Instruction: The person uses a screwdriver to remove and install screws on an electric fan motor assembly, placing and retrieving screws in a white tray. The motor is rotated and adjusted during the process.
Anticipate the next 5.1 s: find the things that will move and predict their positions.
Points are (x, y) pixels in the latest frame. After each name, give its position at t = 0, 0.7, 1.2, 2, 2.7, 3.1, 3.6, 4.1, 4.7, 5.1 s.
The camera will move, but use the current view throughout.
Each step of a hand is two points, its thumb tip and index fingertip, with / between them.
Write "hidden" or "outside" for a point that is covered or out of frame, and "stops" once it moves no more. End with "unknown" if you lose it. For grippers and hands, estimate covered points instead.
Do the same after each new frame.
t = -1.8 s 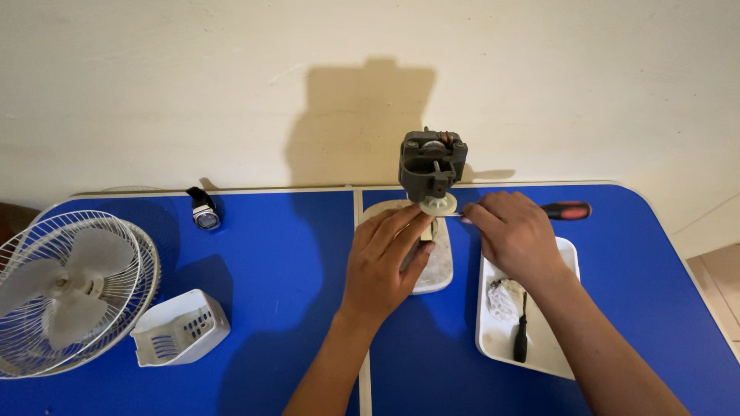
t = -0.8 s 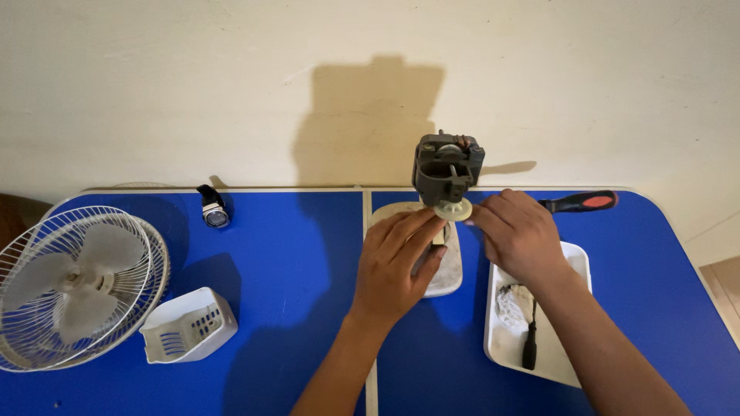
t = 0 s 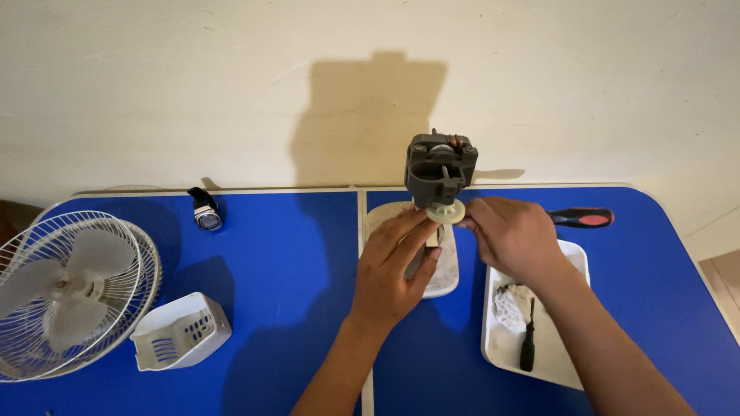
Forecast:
red and black screwdriver: (571, 217) (572, 222) (566, 223) (574, 224) (581, 239) (644, 276) (677, 302) (676, 296) (681, 287) (711, 332)
fan motor assembly on its stand: (439, 213) (439, 213) (439, 215) (440, 215) (443, 212) (426, 205) stops
left hand: (437, 251)/(436, 217) (438, 252)/(437, 218) (441, 256)/(437, 221) (441, 256)/(436, 222) (442, 253)/(435, 223) (485, 282)/(507, 260) (517, 283)/(526, 261) (522, 278)/(525, 261) (519, 278)/(526, 264) (559, 307)/(564, 287)
right hand: (464, 219)/(474, 216) (472, 223)/(461, 217) (475, 227)/(456, 223) (479, 228)/(454, 221) (481, 235)/(467, 225) (558, 261)/(536, 234) (592, 274)/(581, 258) (577, 276)/(579, 259) (585, 280)/(583, 261) (618, 274)/(613, 261)

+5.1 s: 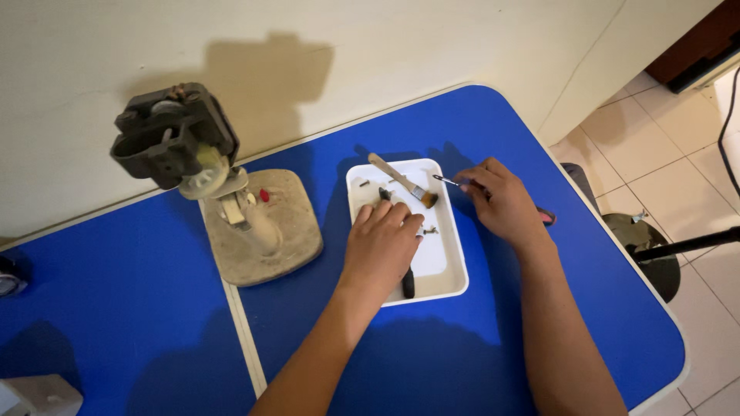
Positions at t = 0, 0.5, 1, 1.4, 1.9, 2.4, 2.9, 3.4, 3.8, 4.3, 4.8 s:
red and black screwdriver: (543, 216) (556, 225) (557, 228) (557, 231) (491, 245) (424, 261) (424, 262) (425, 270) stops
left hand: (419, 239)/(420, 219) (414, 226)/(415, 224) (419, 220)/(416, 215) (390, 200)/(389, 191) (386, 206)/(383, 197) (380, 209)/(377, 199) (375, 206)/(373, 196) (380, 209)/(375, 199) (383, 211)/(377, 203) (366, 201)/(368, 191) (382, 221)/(380, 199)
right hand: (466, 188)/(459, 177) (466, 198)/(459, 191) (459, 196)/(454, 186) (469, 207)/(468, 192) (463, 177)/(464, 164) (405, 199)/(413, 187) (403, 202)/(410, 189) (393, 206)/(389, 196) (391, 211)/(391, 203) (403, 206)/(403, 201) (401, 208)/(397, 204)

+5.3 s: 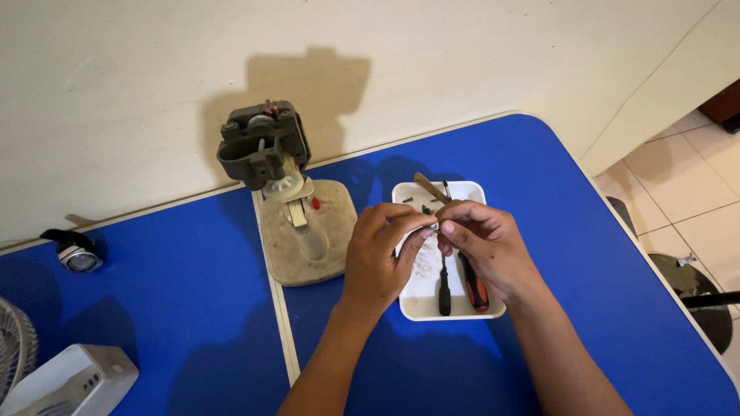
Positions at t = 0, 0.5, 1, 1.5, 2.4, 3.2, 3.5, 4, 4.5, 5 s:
fan motor assembly on its stand: (288, 190) (288, 190) (288, 190) (288, 190) (288, 190) (284, 202) (288, 201) (277, 192) stops
small silver screw: (435, 226) (434, 220) (427, 223) (430, 223) (471, 207) (351, 209) (329, 211) (322, 209) (300, 216) (304, 214)
left hand: (433, 233)/(429, 218) (419, 222)/(413, 211) (427, 229)/(422, 218) (426, 227)/(423, 218) (416, 224)/(416, 219) (311, 221)/(263, 196) (310, 225)/(275, 198) (286, 217)/(261, 185) (275, 227)/(257, 195) (278, 229)/(257, 198)
right hand: (445, 224)/(438, 223) (439, 227)/(440, 214) (433, 226)/(434, 217) (434, 227)/(436, 217) (477, 208)/(472, 202) (355, 210)/(354, 207) (335, 211)/(331, 204) (328, 208)/(326, 204) (310, 216)/(308, 208) (314, 213)/(315, 204)

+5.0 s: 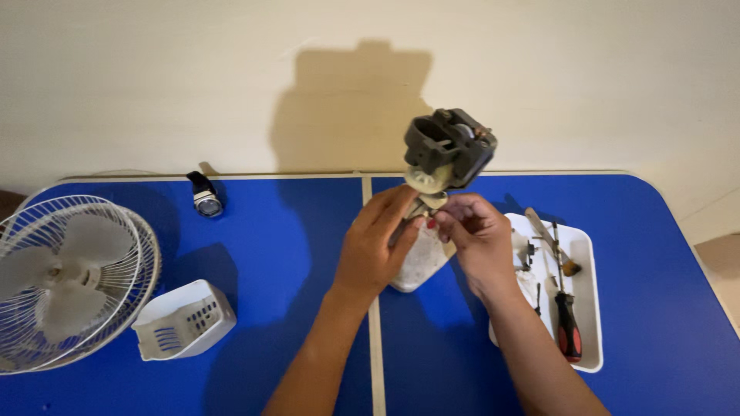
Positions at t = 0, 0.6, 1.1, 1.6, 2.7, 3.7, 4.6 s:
right hand: (438, 215)/(442, 207) (445, 213)/(450, 202) (446, 211)/(444, 199) (444, 212)/(449, 203) (445, 209)/(442, 196) (433, 213)/(437, 214) (500, 168)/(504, 123)

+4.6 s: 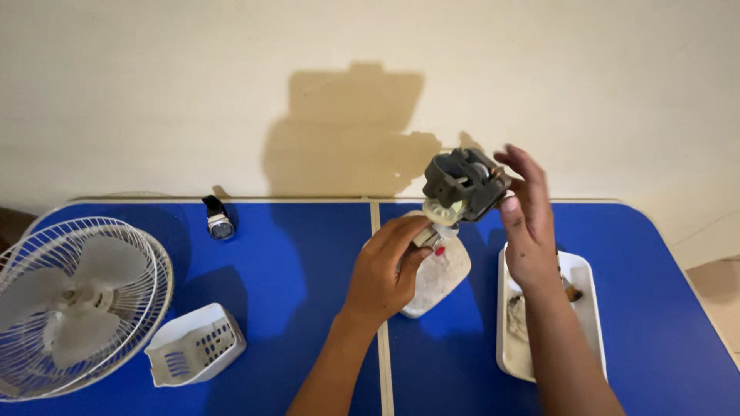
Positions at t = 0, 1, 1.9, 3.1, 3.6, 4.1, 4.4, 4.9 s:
right hand: (512, 199)/(512, 156) (481, 210)/(482, 156) (471, 212)/(488, 154) (483, 216)/(483, 157) (486, 212)/(488, 156) (469, 211)/(492, 155) (457, 213)/(492, 163) (479, 210)/(486, 154)

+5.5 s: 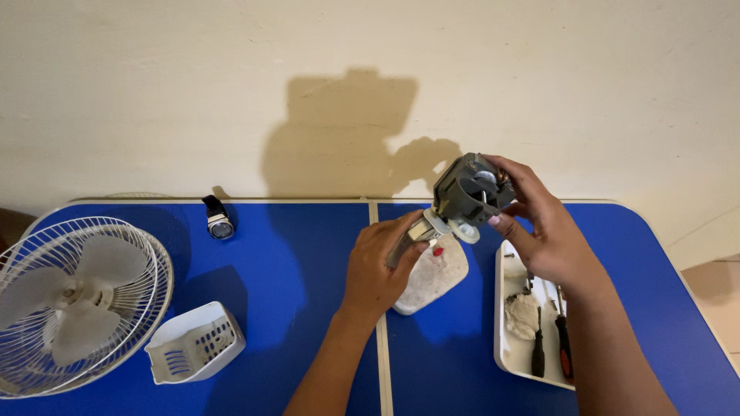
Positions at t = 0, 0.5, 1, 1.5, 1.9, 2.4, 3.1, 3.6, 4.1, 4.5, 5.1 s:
fan motor assembly on its stand: (445, 225) (442, 223) (445, 223) (444, 225) (440, 223) (436, 221) (435, 227) (429, 227) (420, 228) (422, 230) (429, 231)
left hand: (427, 246)/(417, 214) (430, 246)/(419, 213) (430, 245)/(419, 212) (428, 247)/(419, 213) (425, 247)/(416, 213) (407, 241)/(408, 207) (407, 227)/(409, 201) (409, 240)/(403, 212) (421, 243)/(408, 211) (389, 223)/(362, 194) (402, 223)/(394, 185)
right hand: (489, 218)/(488, 161) (470, 212)/(493, 163) (482, 213)/(489, 159) (483, 217)/(488, 163) (473, 217)/(489, 159) (476, 221)/(489, 162) (469, 239)/(503, 182) (438, 229)/(454, 142) (412, 223)/(408, 141) (470, 213)/(476, 158) (434, 244)/(440, 221)

